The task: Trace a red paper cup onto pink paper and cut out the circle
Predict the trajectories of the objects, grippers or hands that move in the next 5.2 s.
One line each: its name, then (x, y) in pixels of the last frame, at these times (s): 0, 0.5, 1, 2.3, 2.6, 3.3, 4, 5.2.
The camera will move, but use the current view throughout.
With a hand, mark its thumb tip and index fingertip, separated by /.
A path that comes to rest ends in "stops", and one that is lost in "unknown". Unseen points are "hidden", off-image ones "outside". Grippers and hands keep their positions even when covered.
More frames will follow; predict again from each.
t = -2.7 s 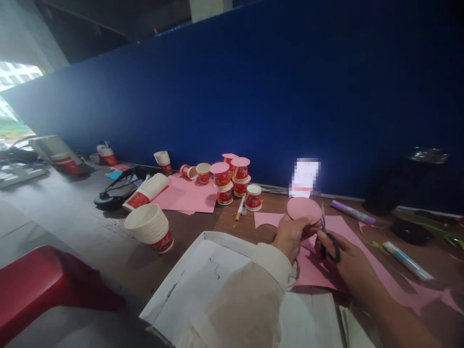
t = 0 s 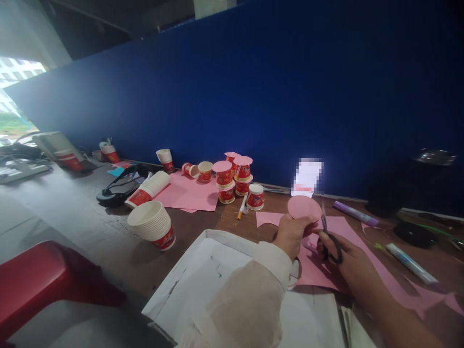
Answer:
left hand: (320, 215)/(311, 214) (319, 216)/(312, 215) (317, 216)/(310, 213) (310, 213)/(305, 213) stops

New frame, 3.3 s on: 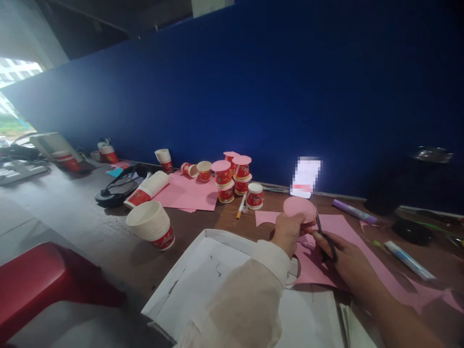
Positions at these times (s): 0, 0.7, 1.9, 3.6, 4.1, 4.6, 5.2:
pink paper circle: (300, 210) (300, 210) (299, 210) (296, 206) (294, 205) (294, 200) (310, 212)
black-handled scissors: (322, 234) (322, 233) (321, 233) (320, 234) (320, 233) (325, 233) (348, 225)
left hand: (310, 213)/(304, 212) (309, 213)/(306, 211) (310, 213)/(304, 210) (303, 210)/(295, 208) (302, 208)/(295, 207) (302, 202)/(292, 204) (319, 217)/(306, 215)

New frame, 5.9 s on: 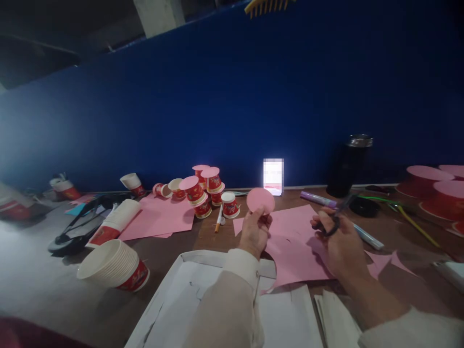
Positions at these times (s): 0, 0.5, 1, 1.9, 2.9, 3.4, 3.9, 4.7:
pink paper circle: (260, 201) (274, 207) (277, 210) (275, 208) (274, 208) (276, 208) stops
black-handled scissors: (335, 216) (320, 219) (313, 221) (298, 227) (296, 227) (297, 226) (298, 227) (302, 224)
left hand: (268, 205)/(259, 208) (279, 212)/(269, 207) (283, 216)/(276, 211) (279, 210)/(273, 209) (278, 210)/(272, 209) (278, 211)/(273, 209) stops
right hand: (315, 210)/(318, 210) (304, 217)/(306, 214) (296, 220)/(300, 216) (289, 228)/(287, 222) (286, 231)/(286, 225) (288, 228)/(287, 224) (288, 228)/(287, 224) unknown

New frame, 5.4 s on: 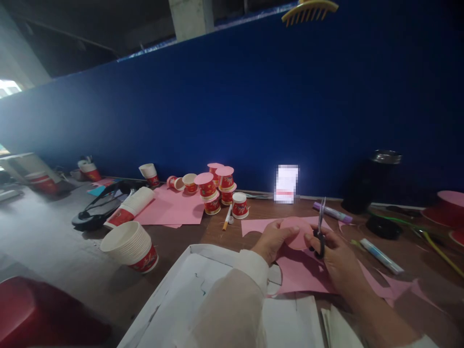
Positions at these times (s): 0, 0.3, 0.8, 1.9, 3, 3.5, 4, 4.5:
pink paper circle: (296, 231) (292, 230) (291, 225) (283, 219) stops
black-handled scissors: (320, 233) (311, 235) (311, 234) (304, 237) stops
left hand: (302, 227)/(299, 224) (300, 225)/(294, 223) (300, 223)/(293, 222) (291, 217)/(284, 213) stops
right hand: (301, 235)/(306, 225) (295, 240)/(299, 232) (298, 233)/(298, 236) (296, 239)/(295, 237) (297, 238)/(293, 236) (295, 240)/(294, 241) (296, 240)/(293, 238) (297, 239)/(294, 235)

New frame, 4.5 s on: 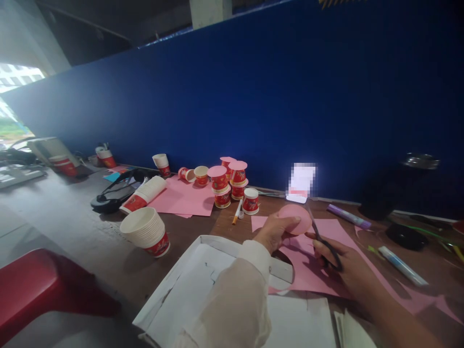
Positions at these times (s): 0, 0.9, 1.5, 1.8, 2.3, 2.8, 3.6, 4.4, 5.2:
pink paper circle: (294, 218) (293, 217) (292, 215) (292, 216) (289, 214) (309, 229) (307, 234) (314, 222) (300, 216)
black-handled scissors: (320, 240) (319, 240) (319, 239) (319, 240) (318, 240) (339, 234) (331, 237) hidden (320, 238)
left hand: (303, 217)/(297, 213) (302, 217)/(294, 210) (301, 217)/(292, 206) (301, 216)/(291, 207) (298, 213)/(289, 206) (319, 234)/(314, 221) (308, 216)/(299, 221) (325, 229)/(312, 228) (309, 219)/(302, 219)
right hand: (311, 240)/(306, 235) (310, 239)/(306, 236) (308, 240)/(305, 236) (309, 239)/(306, 236) (309, 239)/(306, 237) (321, 236)/(322, 224) (312, 239)/(315, 230) unknown

